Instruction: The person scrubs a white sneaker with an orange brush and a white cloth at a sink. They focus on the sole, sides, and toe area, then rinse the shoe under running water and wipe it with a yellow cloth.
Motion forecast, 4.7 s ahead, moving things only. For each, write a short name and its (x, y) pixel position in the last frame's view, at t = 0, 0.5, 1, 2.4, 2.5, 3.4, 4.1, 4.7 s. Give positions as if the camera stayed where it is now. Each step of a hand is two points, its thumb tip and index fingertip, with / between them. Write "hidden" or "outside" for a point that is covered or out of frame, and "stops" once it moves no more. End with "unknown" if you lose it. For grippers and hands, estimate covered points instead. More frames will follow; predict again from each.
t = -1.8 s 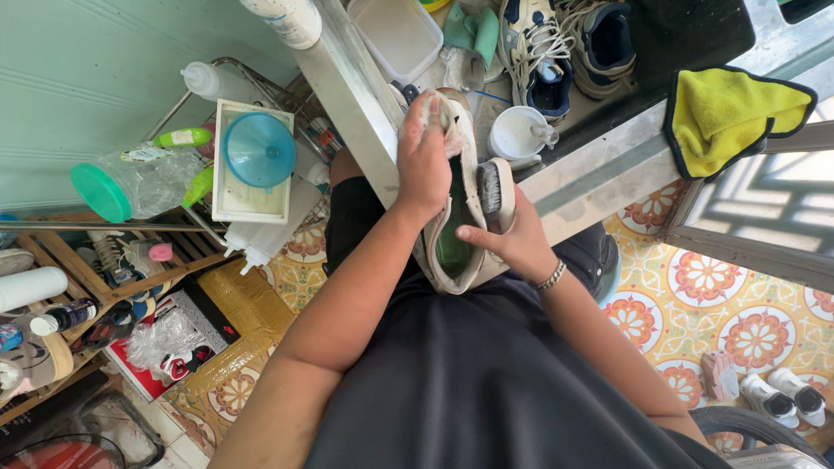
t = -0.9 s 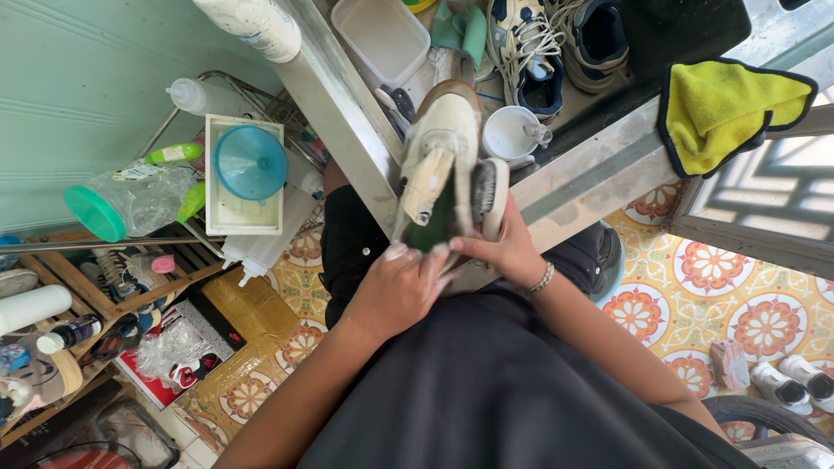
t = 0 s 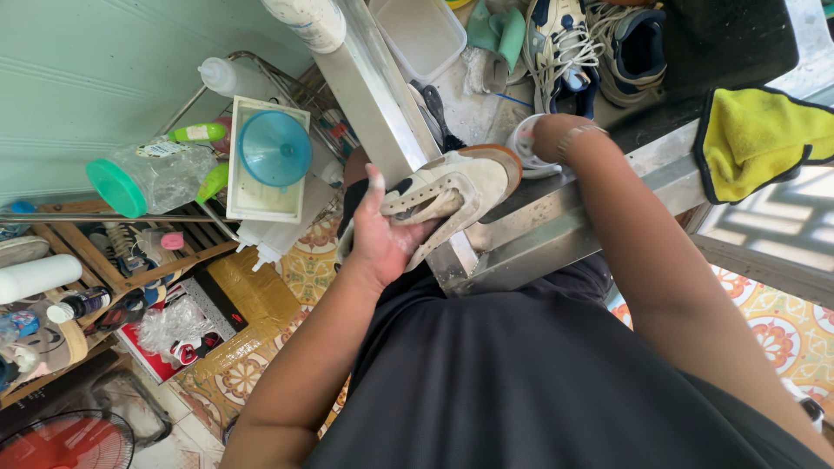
white sneaker with black swoosh and gum sole: (437, 202) (452, 202) (467, 210) (468, 213) stops
orange scrub brush: (543, 151) (555, 182) (574, 178) (515, 205) (535, 187) (539, 189) (519, 214) (506, 229)
left hand: (379, 173)/(427, 171) (483, 227)/(497, 226) (497, 243)/(506, 237) (503, 247)/(508, 234) (500, 248)/(506, 230) (510, 247)/(510, 230) (493, 251)/(507, 246) (460, 212)/(508, 207)
right hand: (535, 145)/(538, 139) (556, 211)/(574, 161) (559, 210)/(581, 161) (528, 223)/(527, 181) (525, 213)/(530, 174) (529, 225)/(526, 188) (527, 238)/(522, 202) (522, 251)/(516, 216)

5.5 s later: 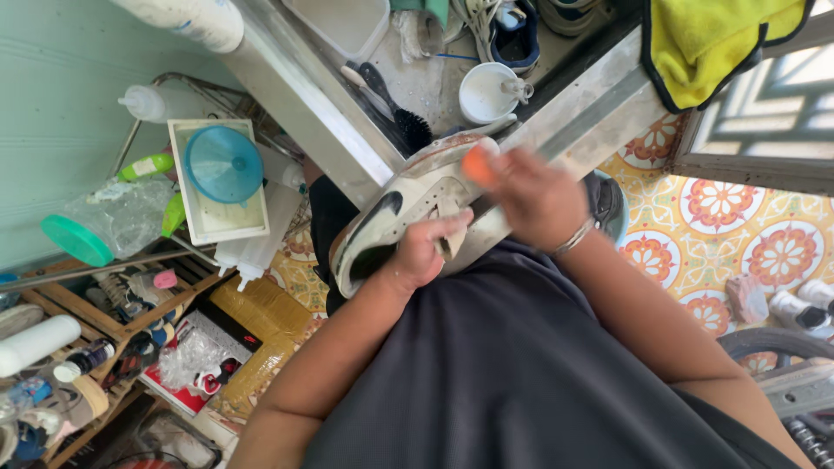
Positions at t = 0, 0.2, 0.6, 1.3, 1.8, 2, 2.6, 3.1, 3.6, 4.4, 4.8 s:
white sneaker with black swoosh and gum sole: (410, 208) (418, 203) (414, 199) (433, 168) (445, 163) (466, 136) (452, 173) (451, 156) (454, 159) (463, 144) (458, 143)
orange scrub brush: (481, 167) (492, 153) (510, 148) (569, 120) (556, 100) (562, 130) (560, 123) (576, 112) (558, 100) (542, 101) (521, 136)
left hand: (461, 216)/(470, 198) (481, 233)/(486, 215) (486, 234)/(492, 205) (502, 214)/(502, 180) (502, 210)/(509, 176) (479, 187)/(493, 132) (511, 209)/(519, 167) (490, 187)/(500, 154) (488, 188)/(499, 153) (428, 143)/(460, 125) (397, 124)/(463, 107)
right hand: (496, 191)/(482, 145) (501, 181)/(495, 133) (517, 167)/(510, 123) (562, 138)/(565, 84) (556, 129)/(569, 75) (553, 148)/(572, 100) (554, 147)/(570, 96) (561, 133)/(582, 81) (551, 128)/(573, 75) (533, 124)/(559, 74) (515, 150)/(534, 106)

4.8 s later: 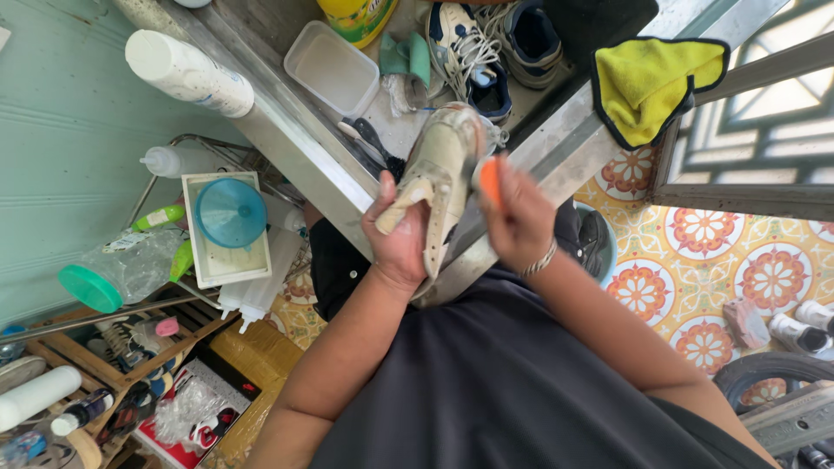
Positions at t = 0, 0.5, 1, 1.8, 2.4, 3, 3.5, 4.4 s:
white sneaker with black swoosh and gum sole: (437, 189) (434, 194) (418, 185) (448, 185) (452, 184) (455, 182) (445, 197) (381, 115)
orange scrub brush: (490, 182) (475, 183) (453, 162) (459, 212) (449, 246) (478, 216) (464, 204) (470, 104)
left hand: (381, 175)/(439, 158) (340, 159)/(437, 146) (328, 150)/(412, 137) (426, 204)/(456, 159) (430, 192)/(463, 150) (466, 251)/(452, 200) (453, 282)/(438, 210) (424, 201)/(395, 142)
right hand: (487, 194)/(498, 157) (483, 196)/(476, 160) (463, 182)/(453, 138) (469, 228)/(457, 191) (467, 259)/(444, 228) (471, 233)/(475, 192) (465, 216)/(455, 181) (478, 114)/(477, 101)

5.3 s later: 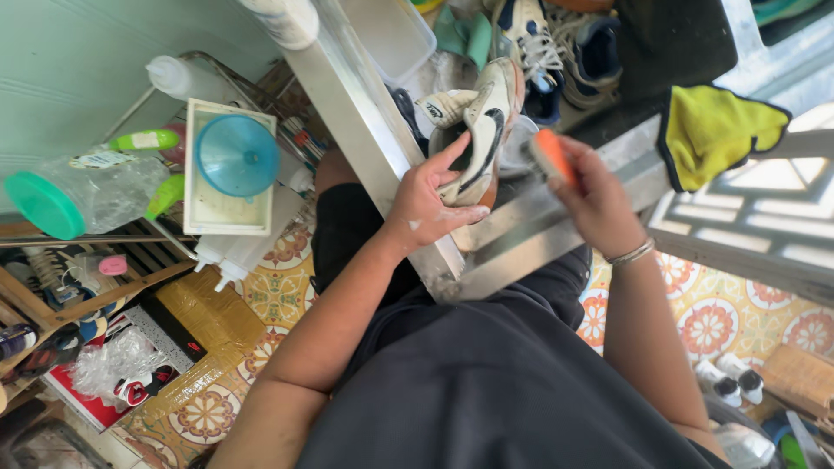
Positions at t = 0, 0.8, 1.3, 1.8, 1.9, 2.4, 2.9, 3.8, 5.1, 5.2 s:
white sneaker with black swoosh and gum sole: (478, 133) (483, 187) (488, 188) (479, 187) (485, 188) (474, 183) (480, 191) (480, 188) (470, 185) (473, 195)
orange scrub brush: (553, 158) (514, 243) (528, 229) (489, 270) (519, 245) (495, 269) (529, 230) (529, 227) (497, 262) (525, 239)
left hand: (486, 219)/(470, 133) (500, 273)/(498, 219) (509, 274)/(501, 219) (506, 273)/(496, 217) (507, 277)/(498, 222) (502, 274)/(487, 248) (511, 280)/(504, 264) (512, 275)/(490, 260) (499, 260)/(503, 213) (504, 259)/(504, 213)
right hand: (544, 182)/(552, 142) (530, 223)/(535, 227) (542, 203)/(552, 217) (520, 242)/(525, 239) (537, 220)/(544, 223) (519, 246)/(525, 242) (536, 219)/(539, 217) (540, 212)/(542, 215) (527, 239)/(534, 236) (550, 217)/(556, 217)

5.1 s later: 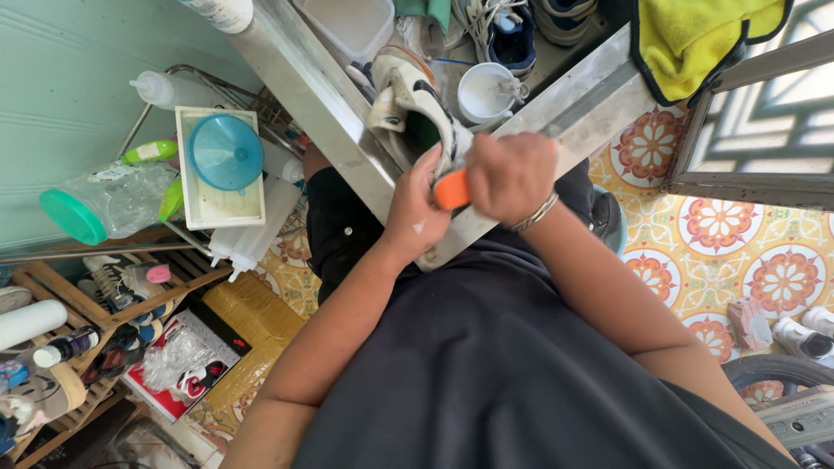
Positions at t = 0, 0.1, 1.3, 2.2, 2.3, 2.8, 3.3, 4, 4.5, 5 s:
white sneaker with black swoosh and gum sole: (417, 115) (421, 124) (441, 146) (434, 158) (429, 161) (421, 172) (420, 175) (408, 178) (405, 158) (400, 32)
orange scrub brush: (457, 189) (481, 160) (499, 147) (484, 150) (454, 176) (468, 167) (447, 202) (461, 158) (479, 144) (542, 57)
left hand: (462, 189)/(455, 138) (465, 186)/(456, 138) (438, 155)/(453, 147) (410, 177)/(427, 160) (404, 171)/(424, 157) (390, 197)/(408, 174) (391, 201)/(406, 179) (378, 212)/(394, 188) (421, 200)/(405, 157) (421, 76)/(407, 52)
right hand: (482, 159)/(489, 155) (501, 131)/(508, 131) (521, 116)/(532, 126) (496, 129)/(497, 129) (478, 151)/(484, 151) (480, 140)/(483, 142) (469, 163)/(471, 159) (482, 138)/(488, 140) (501, 116)/(502, 133) (550, 61)/(549, 42)

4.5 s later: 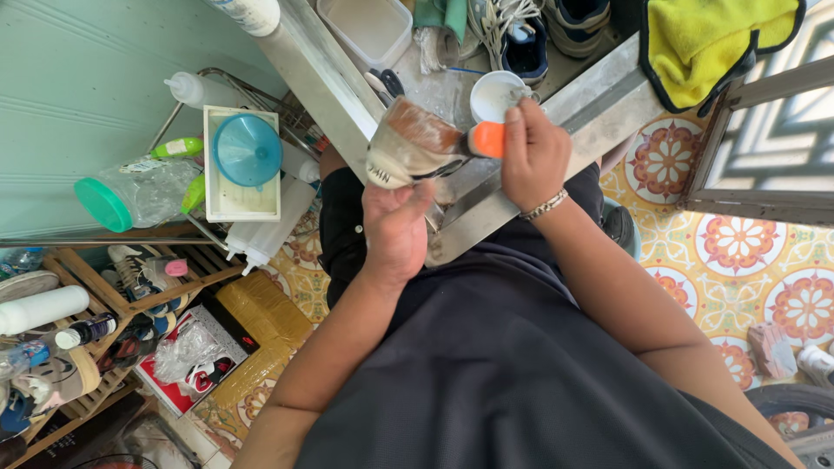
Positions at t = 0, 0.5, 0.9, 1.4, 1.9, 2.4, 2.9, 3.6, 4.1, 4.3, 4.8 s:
white sneaker with black swoosh and gum sole: (417, 146) (417, 23) (470, 18) (452, 91) (441, 144) (445, 133) (443, 129) stops
orange scrub brush: (491, 139) (558, 57) (526, 69) (497, 80) (509, 156) (494, 141) (476, 177) (501, 146) (507, 143) (486, 169) (475, 187)
left hand: (430, 187)/(417, 145) (435, 66)/(423, 42) (466, 5)/outside (454, 147)/(449, 92) (456, 205)/(439, 170) (465, 188)/(450, 162) (477, 189)/(461, 156) (480, 187)/(455, 173) (485, 183)/(463, 162) stops
right hand: (514, 112)/(514, 129) (565, 61)/(566, 43) (482, 63)/(485, 47) (494, 75)/(498, 59) (506, 167)/(511, 137) (507, 115)/(517, 137) (504, 140)/(511, 151) (511, 121)/(520, 136) (518, 127)/(518, 134) (508, 145)/(514, 153) (506, 155)/(509, 160)

